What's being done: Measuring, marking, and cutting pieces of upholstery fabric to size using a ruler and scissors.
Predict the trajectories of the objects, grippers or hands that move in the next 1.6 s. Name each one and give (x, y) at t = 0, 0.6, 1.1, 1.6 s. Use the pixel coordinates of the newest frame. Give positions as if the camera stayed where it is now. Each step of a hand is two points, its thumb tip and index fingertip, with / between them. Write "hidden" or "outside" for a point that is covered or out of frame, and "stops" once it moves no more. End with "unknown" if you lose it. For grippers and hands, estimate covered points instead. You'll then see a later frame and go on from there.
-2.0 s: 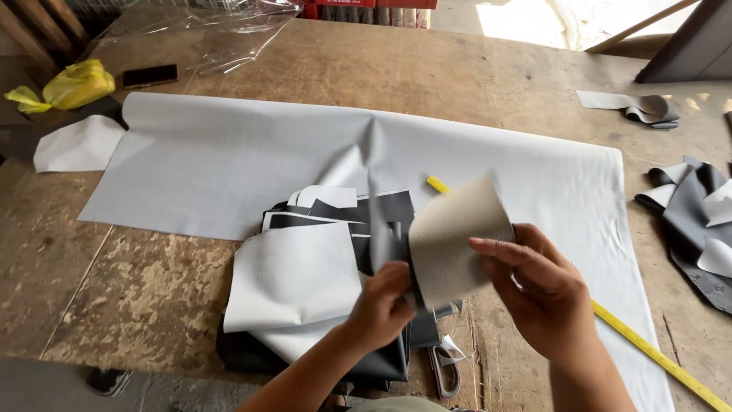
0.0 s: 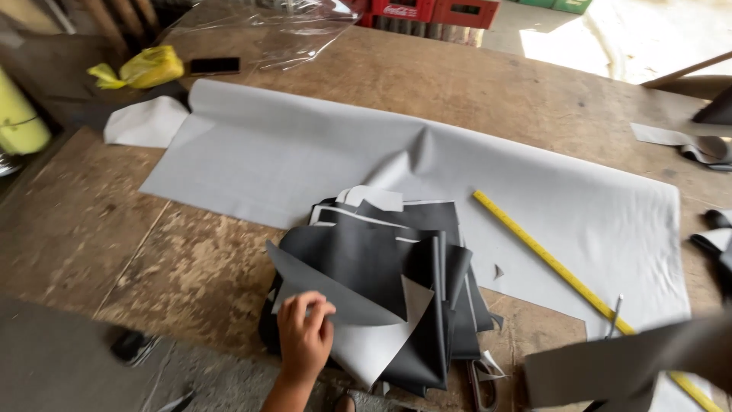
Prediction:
long grey-and-black fabric strip: (623, 360) (315, 266) (284, 257) (284, 257)
wide grey-and-black fabric panel: (332, 298) (299, 366) (349, 288) (348, 302)
left hand: (319, 315)/(332, 312) (322, 401)/(330, 395) (406, 296)/(424, 268) (315, 343)/(289, 350)
right hand: (668, 274)/(676, 257) (389, 296)/(371, 300) (414, 361)/(406, 334) (400, 384)/(400, 355)

